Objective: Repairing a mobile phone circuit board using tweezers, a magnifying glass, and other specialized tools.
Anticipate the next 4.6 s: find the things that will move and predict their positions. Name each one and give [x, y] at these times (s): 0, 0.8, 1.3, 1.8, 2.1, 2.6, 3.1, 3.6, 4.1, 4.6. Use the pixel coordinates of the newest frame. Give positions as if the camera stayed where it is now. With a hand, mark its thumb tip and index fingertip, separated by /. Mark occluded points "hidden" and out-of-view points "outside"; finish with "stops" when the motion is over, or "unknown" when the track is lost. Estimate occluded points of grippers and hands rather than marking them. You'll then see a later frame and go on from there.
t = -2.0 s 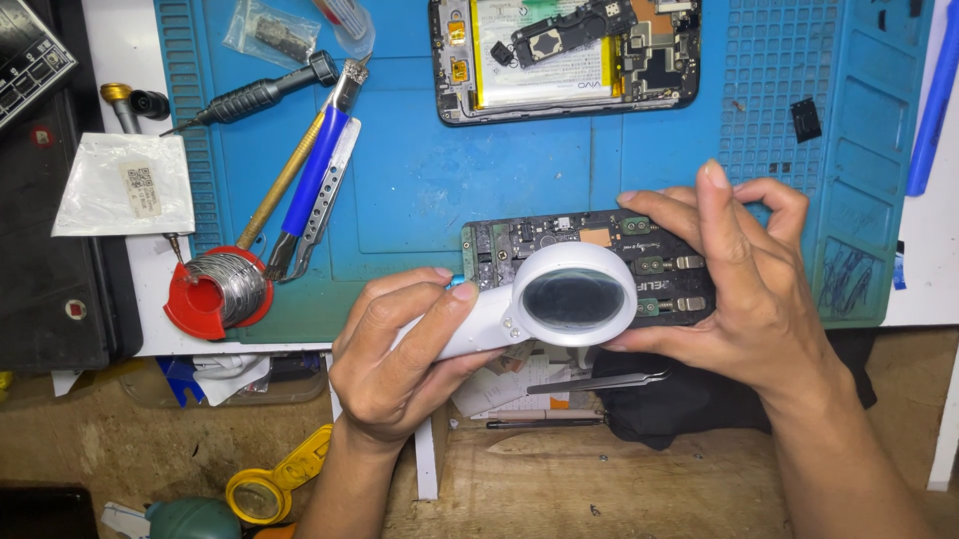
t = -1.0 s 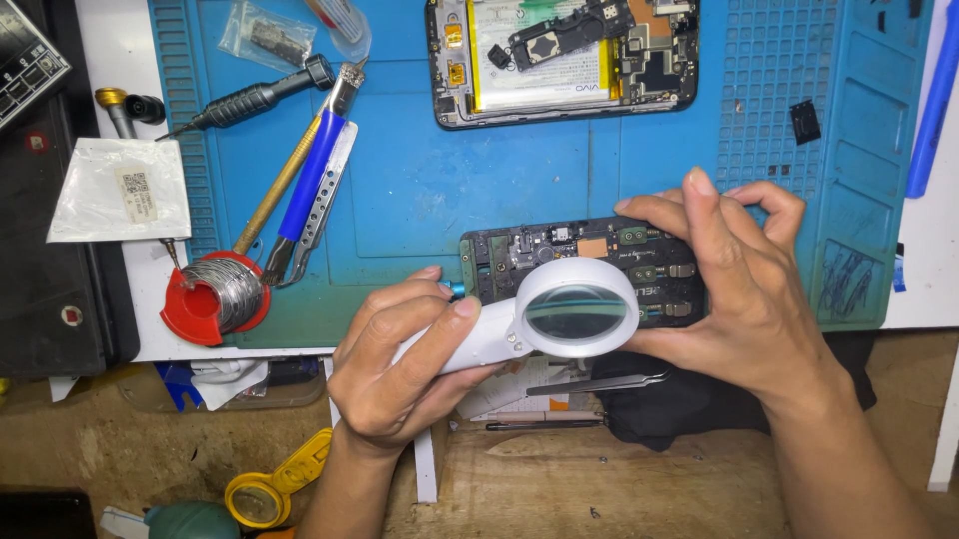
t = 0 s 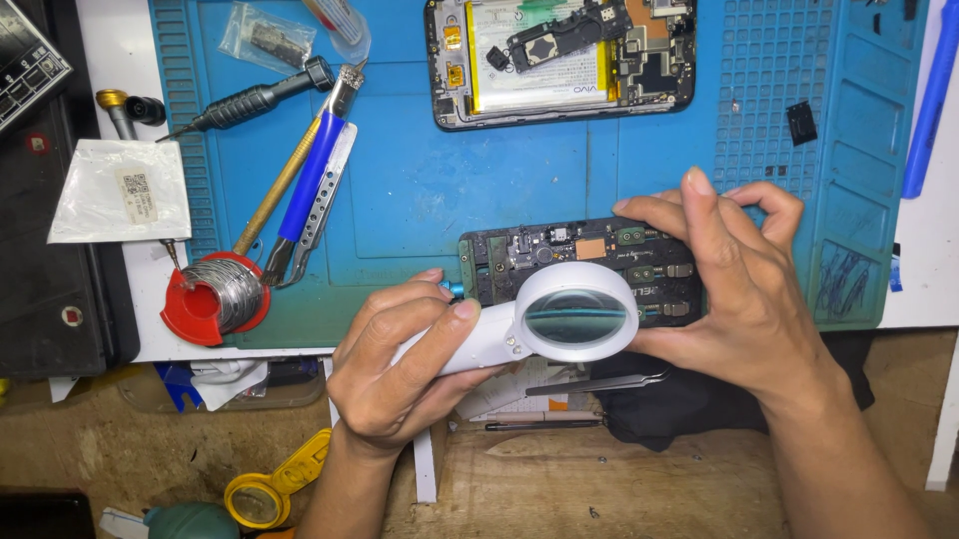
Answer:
white handheld magnifying glass: [524, 325] [467, 202] [368, 267] [376, 279] stops
left hand: [490, 362]/[466, 311] [457, 336]/[402, 273] [377, 427]/[338, 413] outside outside [272, 514]/[313, 517] outside/[38, 409] outside outside [252, 328]/[216, 265]
right hand: [586, 328]/[694, 185] [795, 306]/[759, 294] [809, 346]/[786, 318] [781, 386]/outside [756, 362]/outside [747, 341]/[949, 340] [745, 340]/[945, 324] [768, 352]/outside [776, 349]/outside [789, 334]/outside

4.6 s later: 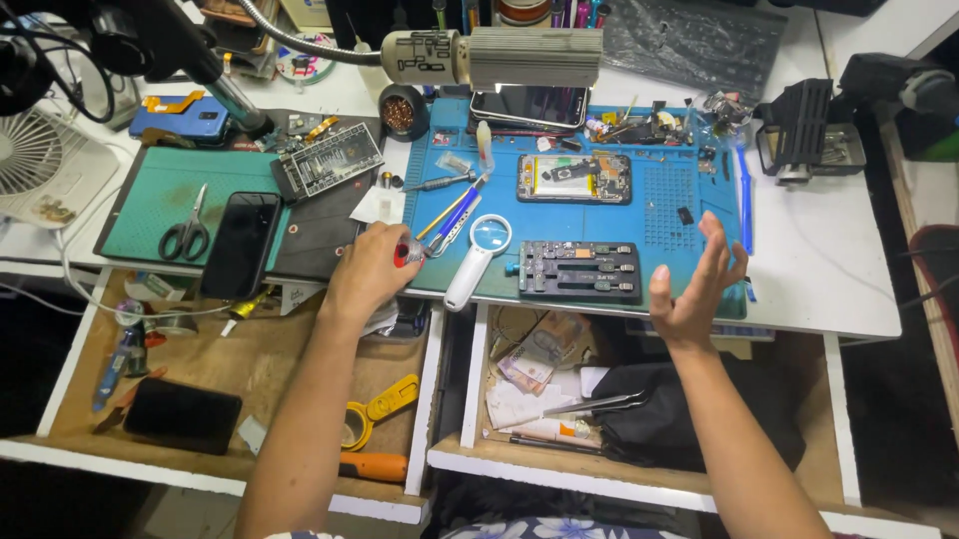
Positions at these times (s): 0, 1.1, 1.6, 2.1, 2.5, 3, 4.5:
red spool of solder wire: [406, 252] [640, 293] [636, 298] [639, 302] [648, 283] [672, 275] [671, 259]
left hand: [414, 268]/[407, 239] [639, 262]/[655, 226] [617, 293]/[618, 299] [620, 268]/[617, 266] [600, 285]/[601, 292] [579, 294]/[568, 258] [568, 292]/[581, 281]
right hand: [663, 270]/[718, 232] [635, 280]/[618, 265] [641, 286]/[625, 259] [627, 301]/[616, 277] [654, 272]/[631, 256] [674, 265]/[657, 249] [681, 246]/[672, 232]

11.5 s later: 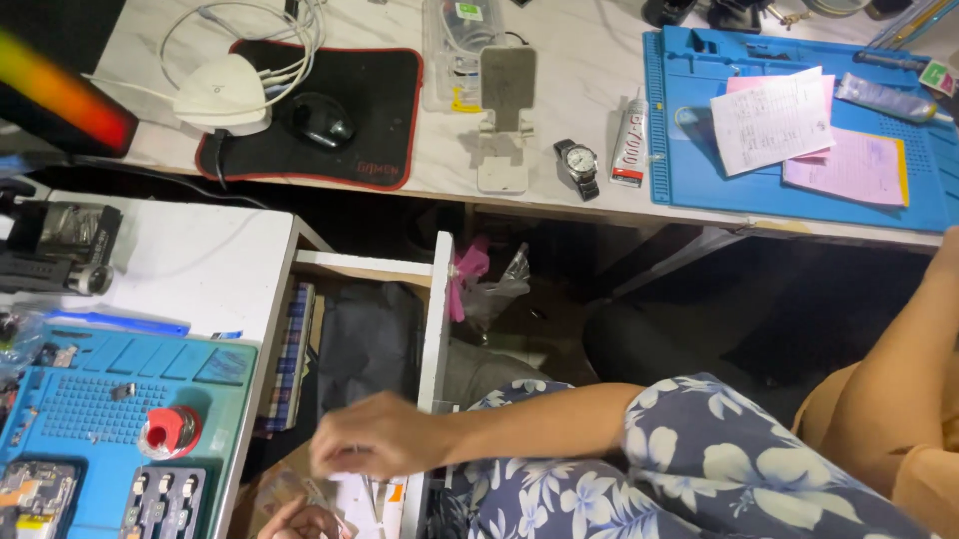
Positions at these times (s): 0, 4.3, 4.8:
right hand: [334, 458]/[328, 462] [719, 175]/[734, 112] [652, 152]/[643, 109]

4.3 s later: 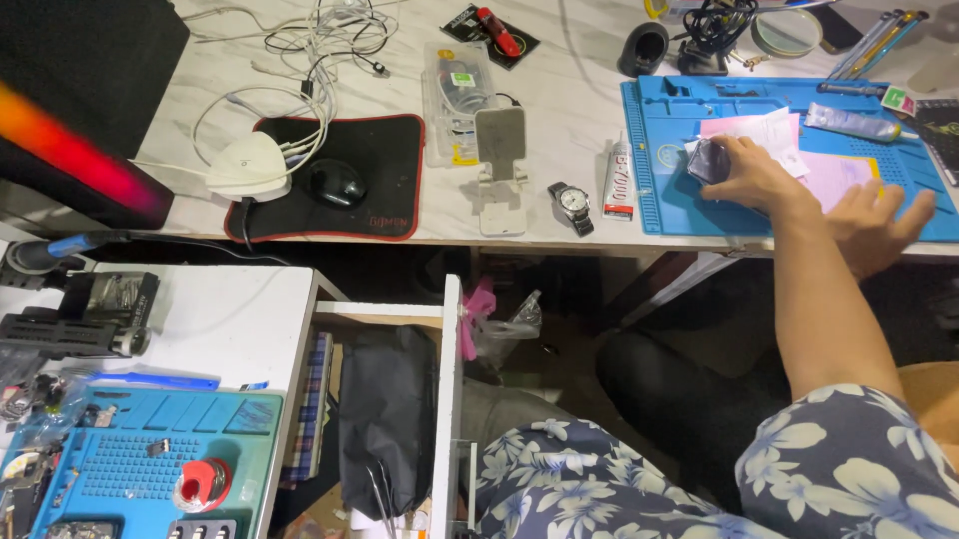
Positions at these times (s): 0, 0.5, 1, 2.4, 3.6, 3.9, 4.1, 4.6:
right hand: [705, 197]/[710, 141] [641, 183]/[627, 145] [455, 302]/[410, 275] [172, 470]/[164, 475] [240, 408]/[209, 388] [231, 414]/[193, 395] [232, 414]/[187, 394] [251, 410]/[205, 394]

